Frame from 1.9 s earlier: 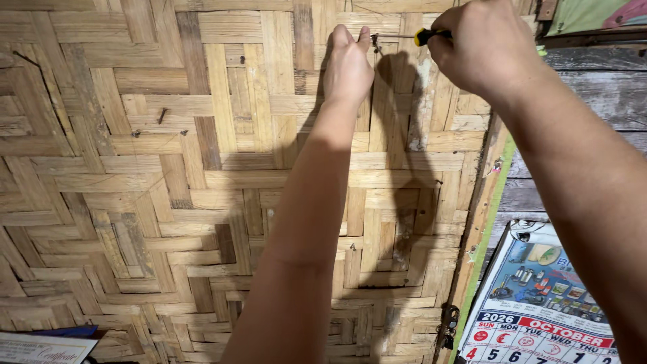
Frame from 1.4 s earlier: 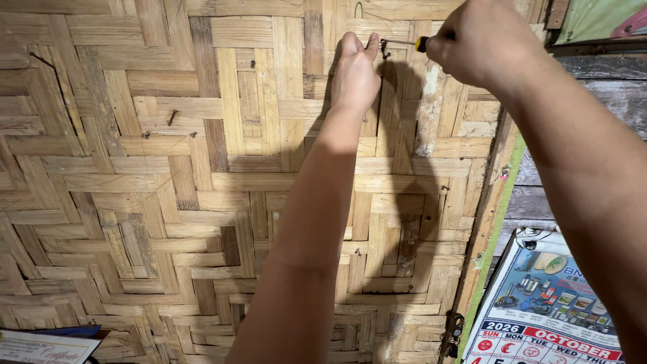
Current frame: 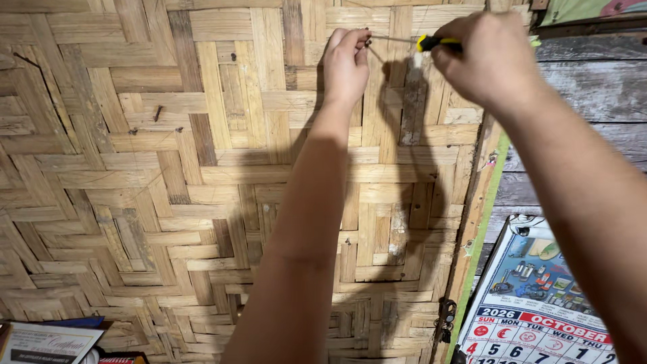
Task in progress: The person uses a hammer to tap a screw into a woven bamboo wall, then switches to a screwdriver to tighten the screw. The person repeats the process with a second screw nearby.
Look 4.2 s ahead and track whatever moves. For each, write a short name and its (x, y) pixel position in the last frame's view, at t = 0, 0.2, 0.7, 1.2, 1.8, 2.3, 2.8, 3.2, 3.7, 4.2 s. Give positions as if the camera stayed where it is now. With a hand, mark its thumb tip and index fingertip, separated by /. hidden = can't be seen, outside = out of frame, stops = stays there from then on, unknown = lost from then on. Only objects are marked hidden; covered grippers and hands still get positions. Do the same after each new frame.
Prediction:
yellow and black screwdriver: (425, 43) (427, 44) (427, 42) (416, 37) (420, 38) (410, 18) (411, 29) (422, 36) (416, 39) (410, 26)
right hand: (440, 50)/(436, 37) (444, 51)/(443, 37) (444, 46)/(441, 33) (429, 38)/(436, 29) (437, 42)/(449, 33) (440, 13)/(438, 9) (437, 30)/(431, 6) (441, 53)/(447, 12) (418, 51)/(450, 22) (440, 18)/(439, 18)

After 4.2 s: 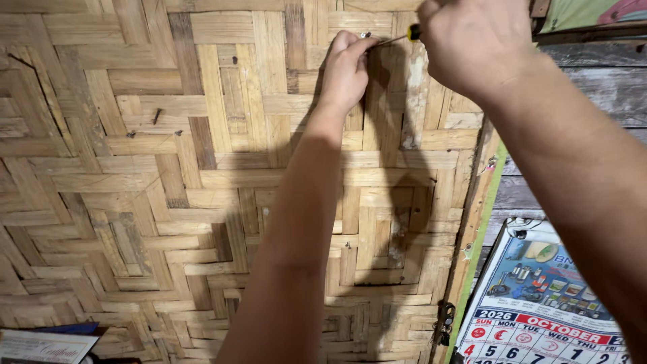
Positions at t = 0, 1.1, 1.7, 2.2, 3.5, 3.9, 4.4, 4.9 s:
yellow and black screwdriver: (413, 32) hidden (384, 41) (407, 36) (397, 31) (414, 25) (417, 48) (398, 37)
left hand: (358, 59)/(374, 40) (365, 54)/(377, 42) (370, 44)/(376, 48) (360, 55)/(377, 37) (374, 47)/(379, 36) (362, 44)/(371, 35) (369, 48)/(376, 37) (371, 44)/(375, 42)
right hand: (443, 26)/(442, 25) (418, 46)/(422, 34) (426, 46)/(417, 40) (434, 38)/(409, 33) (417, 25)/(417, 18) (420, 26)/(437, 12) (414, 34)/(454, 45) (431, 33)/(418, 18)

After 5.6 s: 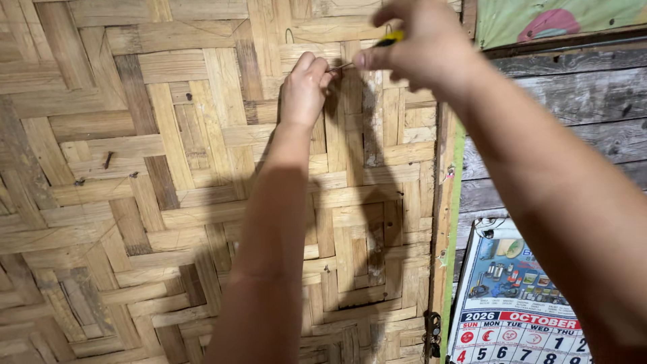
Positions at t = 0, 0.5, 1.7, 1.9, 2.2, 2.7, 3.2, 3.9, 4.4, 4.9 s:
yellow and black screwdriver: (384, 41) (370, 55) (341, 60) (375, 35) (363, 48) (368, 48) (410, 19) (391, 102) stops
right hand: (361, 64)/(375, 33) (363, 70)/(360, 42) (367, 34)/(351, 25) (356, 54)/(367, 19) (380, 47)/(368, 38) (369, 51)/(366, 26) (417, 40)/(411, 15) (389, 111)/(400, 109) stops

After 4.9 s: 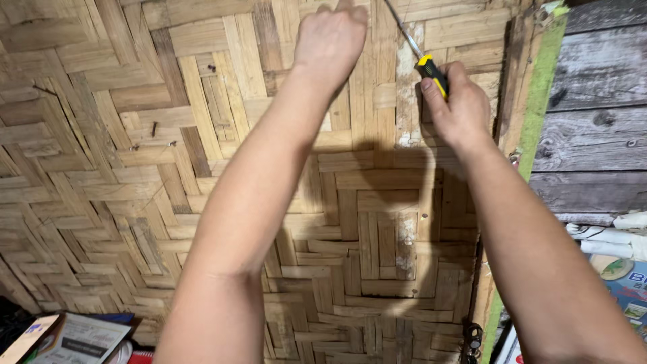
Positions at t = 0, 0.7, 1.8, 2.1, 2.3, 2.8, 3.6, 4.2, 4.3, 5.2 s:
yellow and black screwdriver: (429, 68) (426, 69) (401, 24) (404, 27) (403, 35) (402, 31) stops
left hand: (339, 31)/(345, 24) (340, 38)/(343, 30) (352, 43)/(352, 41) (345, 40)/(346, 46) (345, 44)/(346, 39) (340, 55)/(349, 38) (340, 39)/(341, 43) (332, 35)/(343, 29) (330, 34)/(338, 33) (342, 38)/(343, 33)
right hand: (426, 79)/(442, 76) (424, 82)/(438, 73) (394, 40)/(420, 37) (395, 38)/(422, 39) (396, 43)/(422, 46) (393, 47)/(420, 45) stops

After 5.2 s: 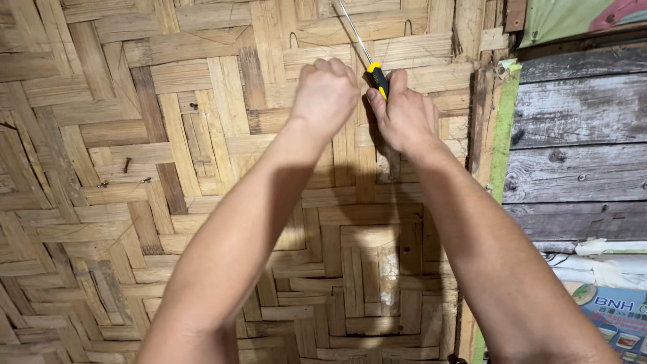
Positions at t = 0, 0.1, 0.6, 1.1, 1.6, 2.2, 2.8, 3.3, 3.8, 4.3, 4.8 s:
yellow and black screwdriver: (377, 75) (376, 74) (378, 72) (379, 76) outside outside outside outside outside outside outside
left hand: (325, 80)/(325, 76) (320, 68)/(324, 67) (318, 76)/(319, 83) (311, 84)/(311, 84) outside outside outside outside stops
right hand: (369, 90)/(395, 88) (371, 89)/(397, 87) (370, 88)/(396, 85) (371, 94)/(391, 85) outside outside outside outside outside outside outside

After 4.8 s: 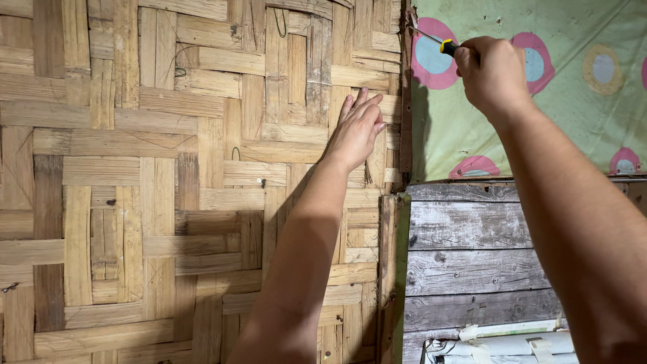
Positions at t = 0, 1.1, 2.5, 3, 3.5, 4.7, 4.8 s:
yellow and black screwdriver: (449, 48) (447, 44) (414, 123) (417, 123) hidden outside outside
small dark screw: (409, 26) (409, 26) hidden hidden hidden outside outside
right hand: (462, 49)/(460, 52) (462, 49)/(458, 42) (402, 134)/(414, 130) (405, 132)/(416, 128) (397, 155)/(397, 156) outside outside

